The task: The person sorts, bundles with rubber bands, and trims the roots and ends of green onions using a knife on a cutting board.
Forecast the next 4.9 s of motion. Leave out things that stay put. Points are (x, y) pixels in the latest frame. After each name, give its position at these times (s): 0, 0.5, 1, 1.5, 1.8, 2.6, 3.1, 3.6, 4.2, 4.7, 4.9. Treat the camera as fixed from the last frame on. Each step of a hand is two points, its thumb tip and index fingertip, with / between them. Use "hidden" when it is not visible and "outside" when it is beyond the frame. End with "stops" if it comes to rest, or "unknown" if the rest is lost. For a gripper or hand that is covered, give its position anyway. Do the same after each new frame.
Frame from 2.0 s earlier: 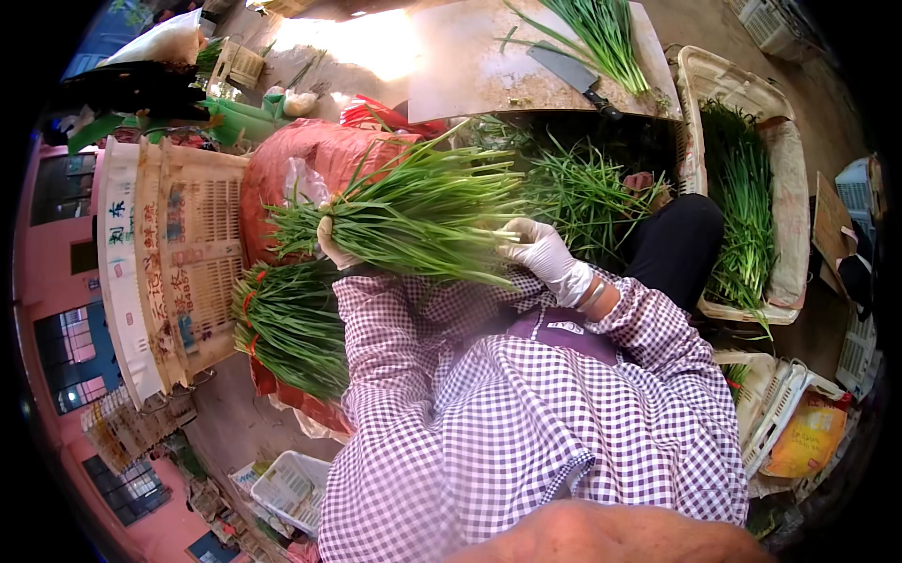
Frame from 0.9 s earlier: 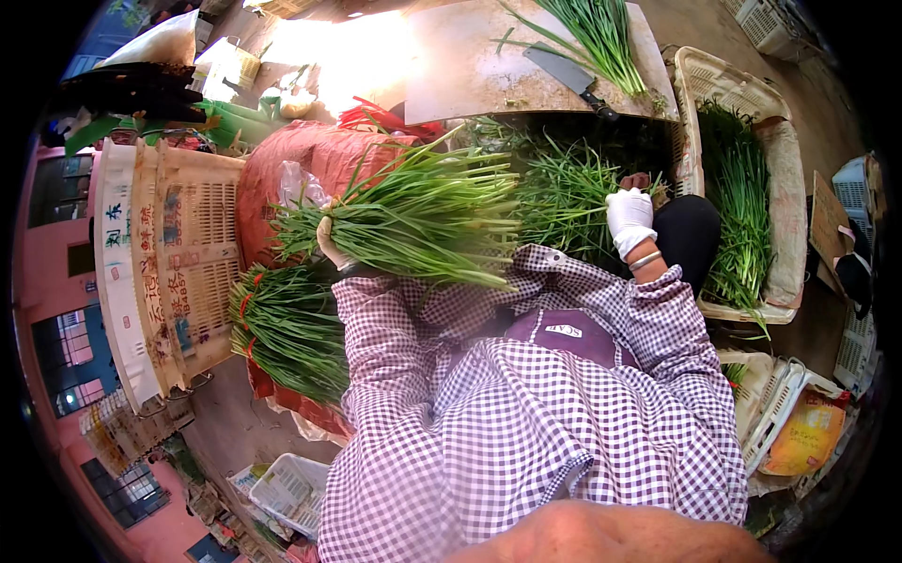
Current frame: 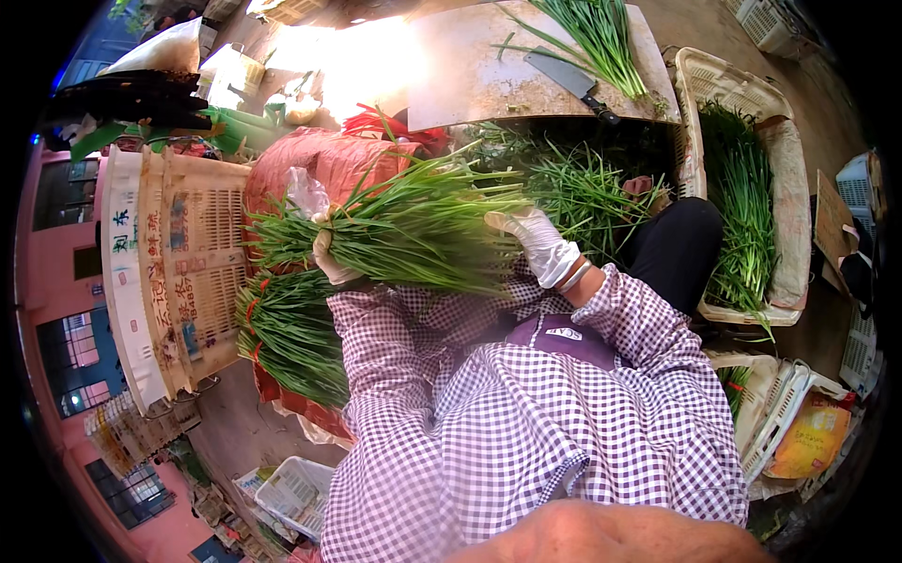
right hand: (490, 218)/(483, 207) (612, 186)/(622, 169) (492, 227)/(496, 221) (557, 209)/(561, 205) (493, 301)/(488, 287) (497, 240)/(501, 231) (523, 231)/(525, 227) (465, 220)/(466, 221) (515, 214)/(519, 202) (601, 185)/(604, 189) (495, 219)/(498, 205)

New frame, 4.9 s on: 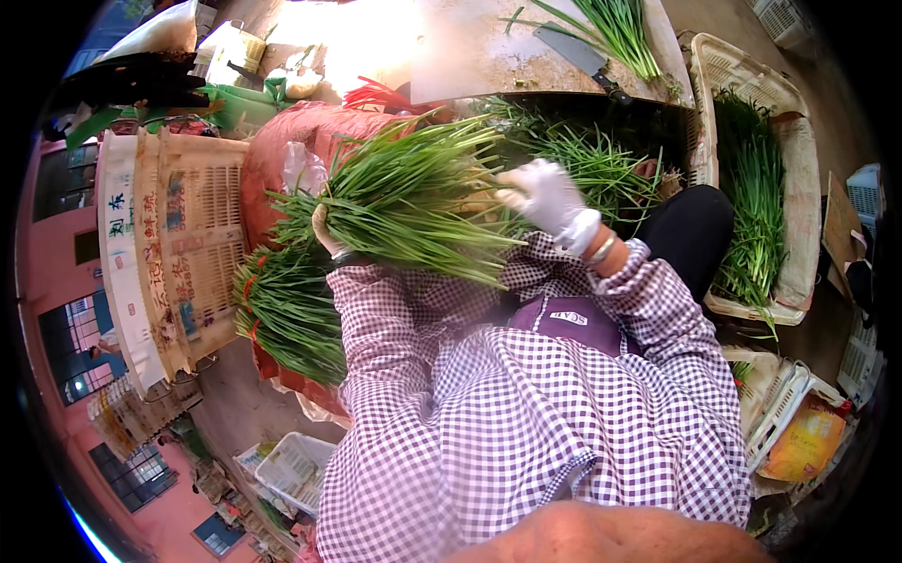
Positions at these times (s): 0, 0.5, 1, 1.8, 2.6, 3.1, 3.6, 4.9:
bunch of green onions: (395, 204) (398, 203) (396, 198) (387, 232) (390, 236) (396, 233) (391, 232) (403, 227)
left hand: (318, 209)/(331, 181) (320, 209)/(333, 184) (322, 205)/(335, 181) (300, 235)/(310, 204) (301, 247)/(313, 218) (309, 239)/(315, 215) (311, 235)/(316, 211) (326, 222)/(335, 204)
right hand: (501, 195)/(505, 180) (572, 181)/(573, 183) (477, 277)/(477, 272) (486, 245)/(480, 225) (475, 180)/(464, 171) (545, 169)/(546, 168) (465, 194)/(457, 190) (474, 204)/(475, 202)

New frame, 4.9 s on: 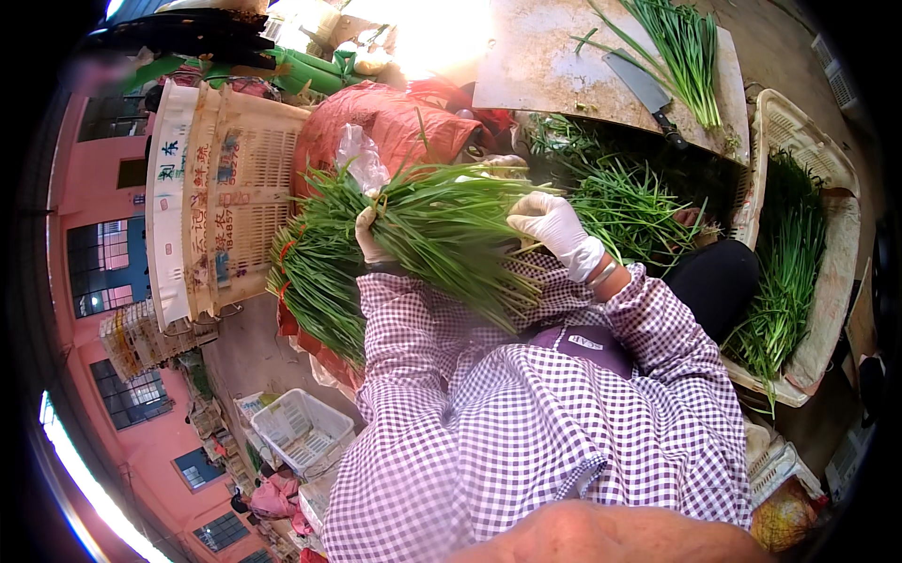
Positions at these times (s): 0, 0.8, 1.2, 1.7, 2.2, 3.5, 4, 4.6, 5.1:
left hand: (368, 210)/(379, 194) (380, 202)/(394, 195) (362, 211)/(374, 202) (353, 212)/(362, 202) (350, 210)/(356, 200) (358, 206)/(367, 194) (361, 203)/(373, 192) (362, 205)/(374, 195) (351, 219)/(357, 216)
right hand: (509, 221)/(511, 219) (643, 232)/(644, 232) (659, 201)/(660, 199) (562, 227)/(554, 218) (572, 216)/(575, 208) (535, 186)/(555, 167) (510, 204)/(511, 199) (493, 194)/(496, 184) (538, 187)/(534, 175)

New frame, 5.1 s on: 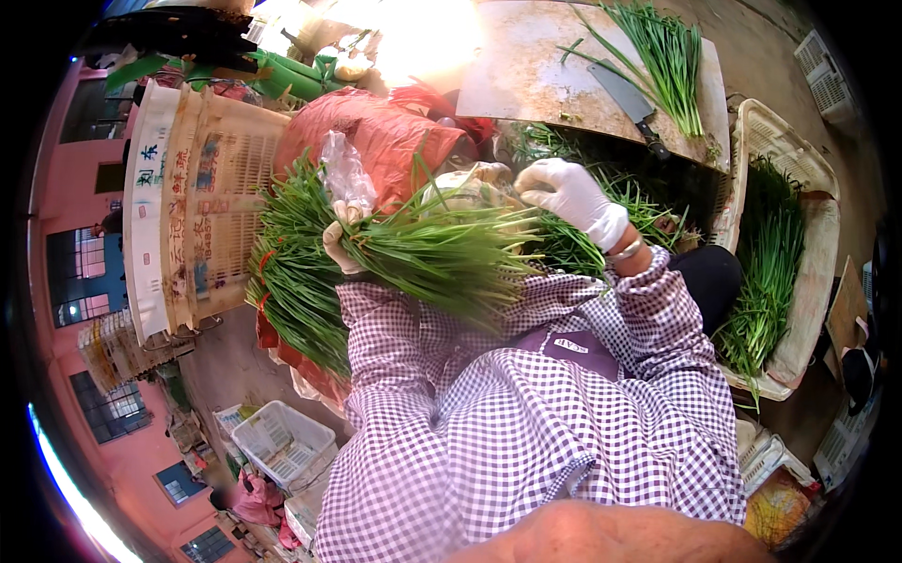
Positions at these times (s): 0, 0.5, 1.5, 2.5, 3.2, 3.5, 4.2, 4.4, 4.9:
bunch of green onions: (420, 253) (419, 260) (419, 256) (410, 278) (413, 272) (414, 272) (415, 255) (412, 236) (409, 220)
left hand: (336, 227)/(342, 223) (333, 236)/(341, 235) (340, 230)/(346, 229) (343, 267)/(348, 264) (337, 258)/(341, 253) (340, 253)/(342, 249) (332, 224)/(341, 213) (331, 211)/(343, 203) (338, 212)/(349, 201)
right hand: (527, 196)/(523, 185) (518, 193)/(519, 182) (486, 197)/(479, 178) (467, 202)/(444, 175) (477, 197)/(472, 188) (599, 167)/(598, 163) (487, 224)/(474, 207) (493, 281)/(476, 205) (500, 233)/(494, 193)

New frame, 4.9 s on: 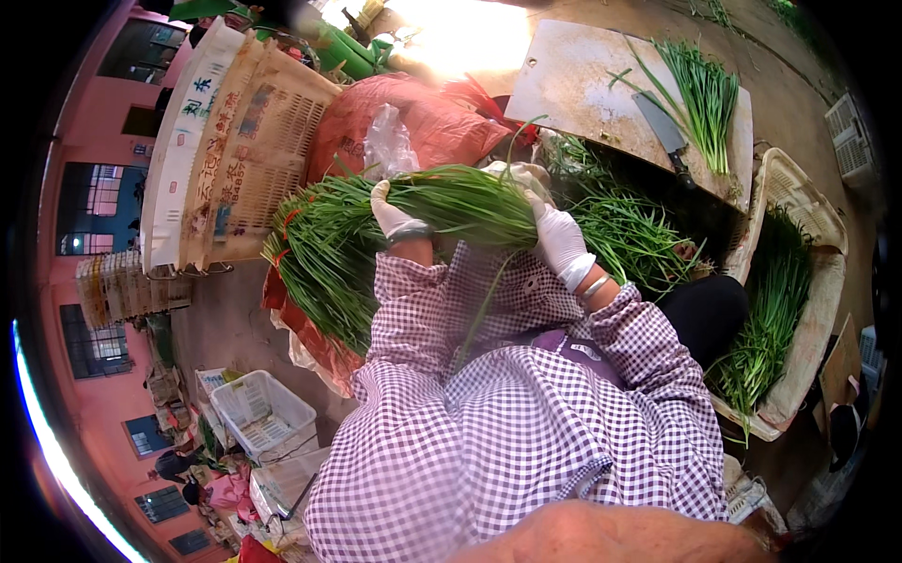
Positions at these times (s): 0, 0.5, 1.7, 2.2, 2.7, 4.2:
bunch of green onions: (448, 203) (477, 181) (700, 245) (638, 306) (637, 270) (629, 269)
left hand: (382, 181)/(394, 174) (391, 173)/(412, 145) (689, 293)/(713, 179) (620, 321)/(681, 315) (635, 297)/(665, 286) (634, 282)/(656, 271)
right hand: (531, 232)/(533, 193) (623, 192)/(613, 170) (763, 242)/(766, 244) (668, 279)/(665, 267) (744, 210)/(735, 196) (665, 220)/(665, 205)

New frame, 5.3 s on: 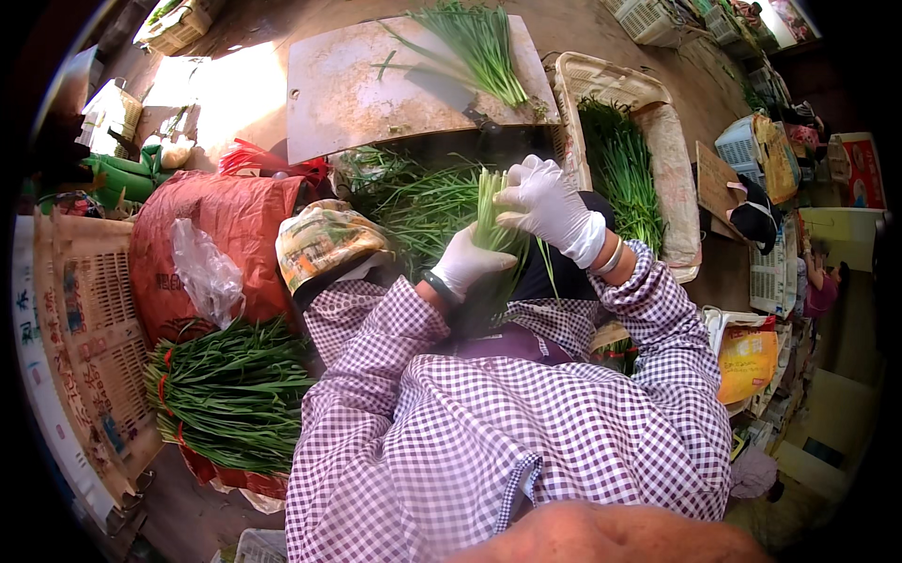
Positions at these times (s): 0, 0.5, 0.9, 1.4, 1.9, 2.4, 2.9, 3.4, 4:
bunch of green onions: (492, 246) (501, 246) (500, 250) (492, 254) (477, 253) (444, 260) (453, 268) (443, 263) (488, 283)
left hand: (515, 260)/(516, 223) (515, 268)/(521, 225) (513, 270)/(520, 239) (497, 278)/(516, 243) (477, 277)/(501, 245) (439, 281)/(459, 250) (432, 294)/(463, 274) (430, 292)/(456, 271) (498, 269)/(510, 259)
right hand: (505, 222)/(508, 205) (508, 200)/(516, 190) (506, 221)/(510, 212) (607, 125)/(612, 122) (511, 229)/(497, 159) (505, 206)/(495, 205) (467, 237)/(439, 201) (550, 169)/(529, 160) (486, 254)/(470, 239)

